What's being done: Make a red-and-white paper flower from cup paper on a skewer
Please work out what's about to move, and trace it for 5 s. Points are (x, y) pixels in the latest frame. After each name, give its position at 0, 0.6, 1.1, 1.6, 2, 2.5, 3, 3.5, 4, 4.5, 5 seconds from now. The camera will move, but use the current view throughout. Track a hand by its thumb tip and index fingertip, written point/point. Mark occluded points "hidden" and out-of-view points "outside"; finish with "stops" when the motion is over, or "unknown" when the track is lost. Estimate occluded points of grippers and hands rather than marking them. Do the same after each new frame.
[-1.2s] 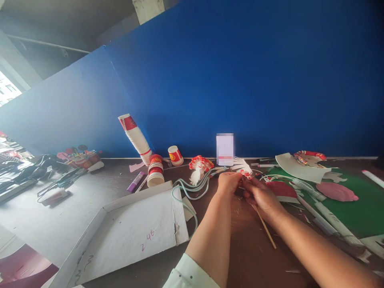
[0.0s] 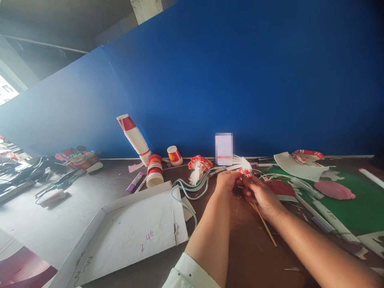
wooden skewer: (259, 212) (258, 212) (259, 212) (259, 211) (258, 211) (259, 212) (259, 212) (259, 211) (261, 209) (266, 208) (258, 212)
left hand: (245, 174)/(242, 175) (244, 173)/(240, 174) (245, 174)/(241, 175) (247, 172)/(242, 175) (246, 175)/(243, 177) (242, 176)/(240, 175) (242, 174)/(239, 174) (242, 174)/(240, 176) (242, 168)/(242, 176) (233, 168)/(230, 171) (228, 169)/(227, 171)
right hand: (241, 179)/(240, 175) (240, 180)/(240, 176) (241, 181)/(241, 175) (240, 180)/(239, 176) (240, 177)/(240, 177) (240, 179)/(243, 179) (239, 182)/(240, 179) (240, 181)/(240, 177) (244, 180)/(245, 176) (249, 179)/(251, 175) (241, 183)/(241, 177)

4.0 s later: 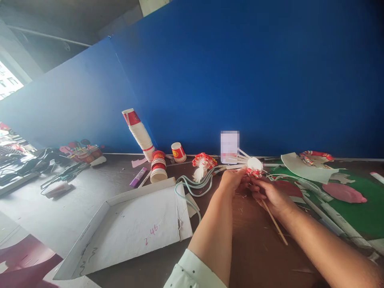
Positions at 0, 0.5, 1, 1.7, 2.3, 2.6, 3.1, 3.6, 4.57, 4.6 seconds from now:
red-and-white fringed paper flower piece: (253, 166) (257, 165) (247, 163) (258, 168) (264, 165) (266, 168) stops
left hand: (248, 167)/(248, 175) (238, 167)/(236, 170) (234, 167)/(232, 169) (243, 174)/(244, 175) (239, 171)/(242, 173) (239, 171)/(243, 174) (242, 173)/(244, 173) (244, 171)/(244, 174) (245, 175)/(244, 176) (245, 175)/(244, 176)
right hand: (250, 179)/(251, 175) (255, 179)/(257, 174) (246, 182)/(247, 176) (247, 180)/(245, 172) (248, 180)/(245, 171) (246, 180)/(243, 172) (245, 180)/(243, 173) (245, 180)/(242, 173) (243, 180)/(240, 176) (243, 180)/(240, 176)

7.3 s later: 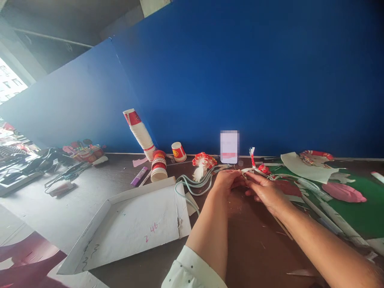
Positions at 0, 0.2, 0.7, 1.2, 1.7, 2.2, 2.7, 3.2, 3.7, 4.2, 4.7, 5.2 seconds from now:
wooden skewer: (268, 206) (264, 208) stops

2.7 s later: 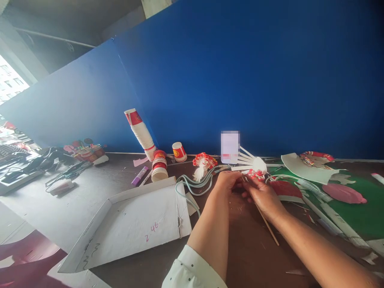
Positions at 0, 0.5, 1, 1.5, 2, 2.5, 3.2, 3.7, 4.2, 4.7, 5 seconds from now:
left hand: (247, 174)/(242, 175) (244, 174)/(241, 175) (246, 173)/(241, 175) (247, 173)/(241, 175) (247, 171)/(242, 175) (242, 171)/(242, 173) (243, 172)/(241, 174) (242, 172)/(242, 174) (243, 172)/(240, 175) (240, 175)/(239, 175) (239, 177)/(239, 176)

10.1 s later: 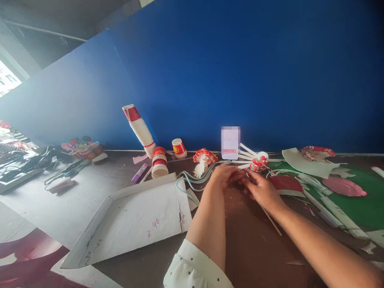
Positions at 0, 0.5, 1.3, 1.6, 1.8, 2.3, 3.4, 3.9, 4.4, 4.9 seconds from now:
red-and-white fringed paper flower piece: (257, 162) (250, 159) (246, 161) (247, 161) (249, 159) (251, 159) (244, 161) stops

